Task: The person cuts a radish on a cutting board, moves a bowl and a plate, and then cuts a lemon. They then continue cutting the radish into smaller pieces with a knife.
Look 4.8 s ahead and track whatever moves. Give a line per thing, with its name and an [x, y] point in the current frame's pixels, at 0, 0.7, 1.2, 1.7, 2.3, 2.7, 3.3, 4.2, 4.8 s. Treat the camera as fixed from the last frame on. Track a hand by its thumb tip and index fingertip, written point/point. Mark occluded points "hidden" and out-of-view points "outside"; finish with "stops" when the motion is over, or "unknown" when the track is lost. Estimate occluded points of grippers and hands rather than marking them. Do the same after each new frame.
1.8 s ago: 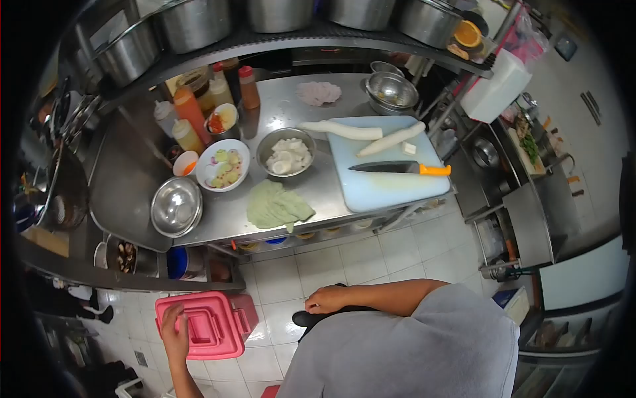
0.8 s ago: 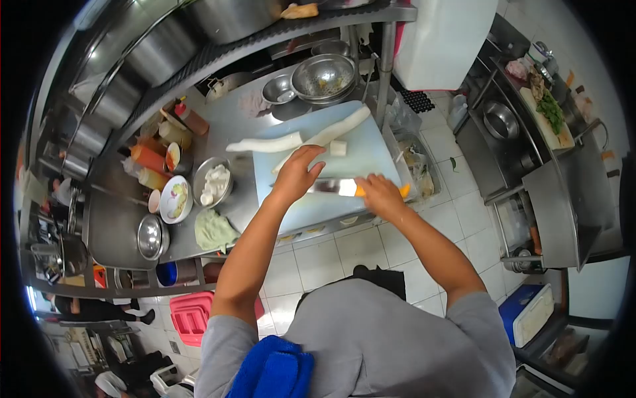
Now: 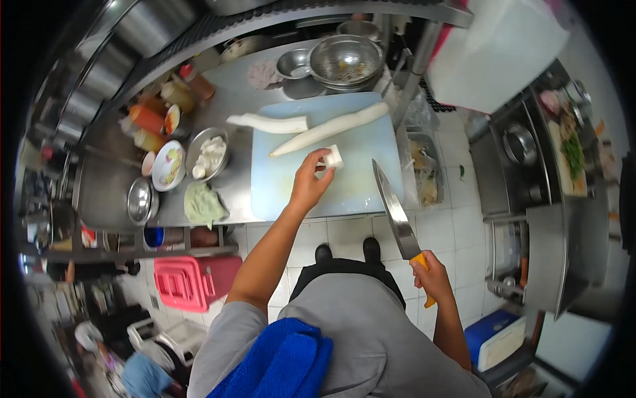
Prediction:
chef's knife with orange handle: [402, 229] [391, 187] [341, 158] [334, 161] hidden hidden hidden hidden hidden
small cut chunk of white radish: [332, 157] [322, 172] [315, 182] [315, 182] hidden hidden hidden hidden hidden
left hand: [333, 167]/[328, 149] [334, 187]/[327, 173] [297, 264]/[283, 256] [279, 365]/[282, 363] [205, 367]/[209, 365] [237, 384]/[243, 383] [109, 334]/[110, 332] [107, 322]/[109, 322] [91, 302]/[92, 302]
right hand: [414, 260]/[415, 260] [424, 216]/[422, 211] [375, 168]/[369, 157] [313, 283]/[315, 275] [222, 278]/[225, 276] [142, 321]/[144, 321] [158, 290]/[162, 287] [118, 282]/[120, 281] [100, 284]/[101, 282]

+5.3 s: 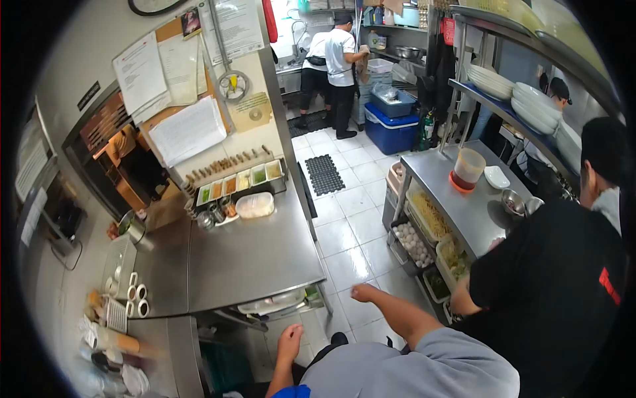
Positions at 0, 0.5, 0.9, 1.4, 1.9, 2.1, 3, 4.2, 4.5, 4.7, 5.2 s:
left hand: [300, 327]/[301, 325] [332, 231]/[331, 228] [328, 233]/[324, 232] [328, 234]/[325, 233] [335, 219]/[331, 219] [324, 256]/[324, 260] [345, 383]/[348, 384] [403, 343]/[403, 344] [395, 384]/[398, 380] outside outside
right hand: [349, 293]/[353, 293] [383, 269]/[384, 271] [394, 234]/[395, 236] [381, 235]/[383, 238] [369, 233]/[369, 237] [342, 223]/[341, 229] [264, 347]/[270, 351] [319, 395]/[318, 393] [292, 369]/[293, 364] [294, 374]/[296, 370] outside

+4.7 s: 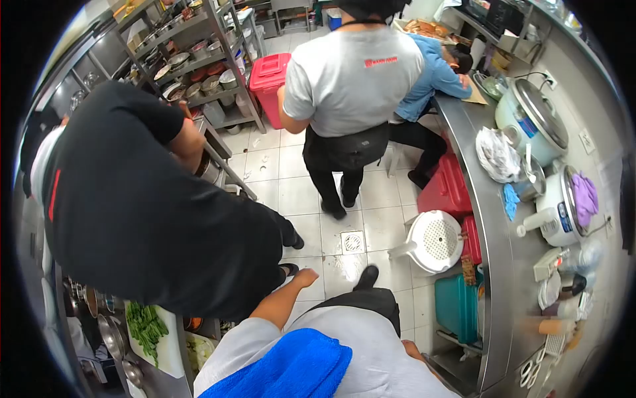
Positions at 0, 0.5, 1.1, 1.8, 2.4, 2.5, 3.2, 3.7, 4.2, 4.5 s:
left hand: [318, 275]/[314, 275] [314, 202]/[310, 207] [279, 191]/[282, 194] [258, 106]/[259, 113] [245, 103]/[246, 106] [247, 102]/[248, 105] [261, 84]/[259, 86] [273, 47]/[274, 50] [262, 45]/[262, 47] [247, 42]/[247, 45]
right hand: [398, 340]/[395, 343] [423, 223]/[421, 225] [399, 166]/[399, 171] [307, 81]/[307, 84] [284, 53]/[285, 56] [288, 52]/[288, 55] [325, 49]/[325, 52] [334, 49]/[336, 50] [292, 21]/[293, 24] [275, 26]/[277, 27]

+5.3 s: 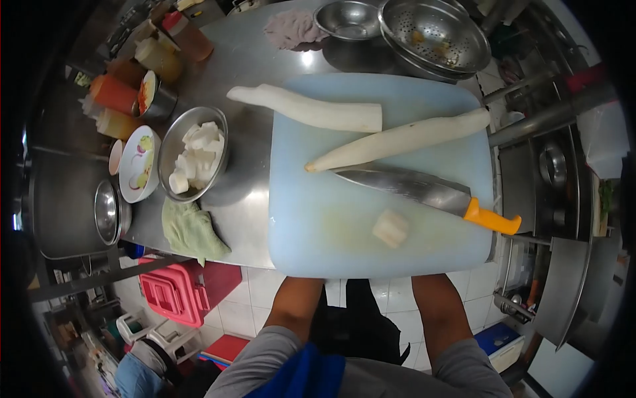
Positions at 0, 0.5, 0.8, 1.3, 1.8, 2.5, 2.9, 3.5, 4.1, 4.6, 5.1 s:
white plate: hidden [313, 266] [254, 292] [206, 296] [140, 258] [230, 54] [238, 59] [232, 58] [180, 60] stops
plain white bowl: hidden [392, 276] [397, 340] [346, 43] [346, 64] stops
left hand: [321, 212]/[318, 209] [287, 251]/[283, 238] [232, 301]/[229, 284] [193, 316]/[186, 297] [140, 295]/[130, 267] [213, 63]/[213, 50] [221, 68]/[226, 66] [201, 56]/[211, 51] [147, 75]/[157, 67] unknown
right hand: [417, 210]/[409, 209] [410, 280]/[407, 281] [430, 347]/[426, 345] [407, 62]/[405, 80] [394, 71]/[396, 85] unknown

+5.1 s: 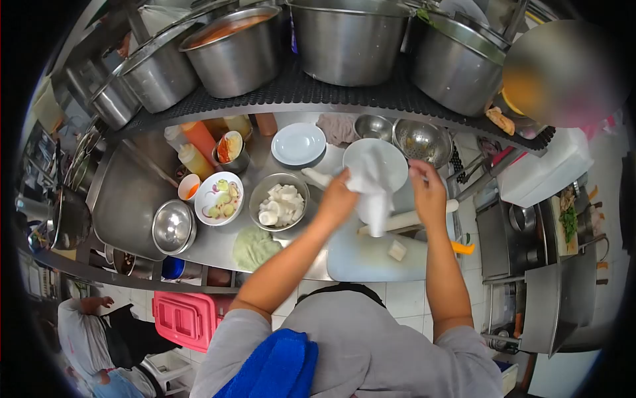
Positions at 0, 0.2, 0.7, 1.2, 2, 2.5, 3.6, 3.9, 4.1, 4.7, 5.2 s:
plain white bowl: [380, 165] [375, 168] [376, 171] [344, 157] [294, 137] stops
white paper napkin: [371, 189] [325, 145] hidden hidden hidden hidden hidden hidden hidden hidden hidden
white egg: hidden hidden hidden hidden hidden hidden [557, 178] [485, 216] [476, 195] [320, 135] [343, 134]
left hand: [361, 185]/[361, 167] [315, 141]/[320, 132] [284, 133]/[285, 136] [248, 154]/[251, 158] [253, 284]/[261, 284] [273, 301]/[273, 297] [264, 315]/[265, 315] [251, 301]/[253, 303] [250, 297]/[252, 298] [256, 343]/[256, 341] [284, 369]/[282, 369]
right hand: [409, 170]/[411, 162] [400, 167]/[413, 158] [401, 172]/[399, 176] [347, 113]/[349, 112] [357, 205]/[335, 185] [483, 25]/[482, 25] [575, 178]/[565, 160] [496, 210]/[490, 207] [482, 187]/[481, 188] [314, 120]/[314, 121] [297, 121]/[300, 117]

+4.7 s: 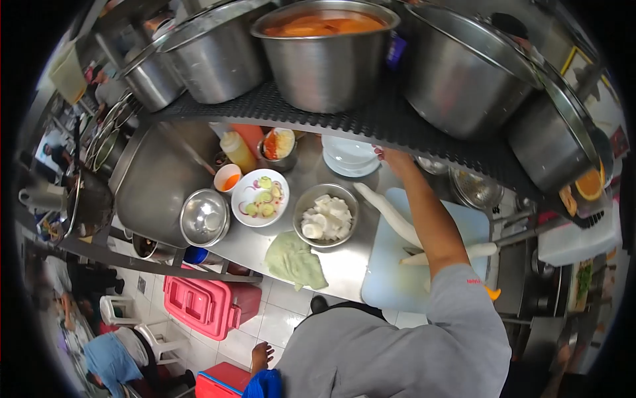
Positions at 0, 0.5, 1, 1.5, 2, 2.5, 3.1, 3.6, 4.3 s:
chef's knife with orange handle: [492, 293] [492, 293] [492, 293] [492, 293] [492, 293] [492, 293] [492, 293] [467, 285] [464, 277]
white egg: [380, 151] [406, 157] [436, 165] hidden hidden hidden hidden hidden hidden
small steel bowl: [431, 164] [431, 164] [431, 164] [431, 164] [433, 153] [247, 165] [206, 218] stops
left hand: [267, 341]/[268, 339] [287, 369]/[285, 368] [276, 333]/[276, 334] [270, 305]/[271, 306] [273, 349]/[276, 349] [180, 251]/[188, 247] [198, 252]/[196, 246] [377, 297]/[381, 285] [427, 276]/[431, 265]
right hand: [377, 134]/[375, 135] [354, 128]/[357, 123] [444, 154]/[437, 149] [515, 265]/[524, 265] [414, 174]/[417, 173] [265, 211]/[260, 198] [367, 321]/[366, 315] [469, 296]/[473, 286] [515, 289]/[512, 281]

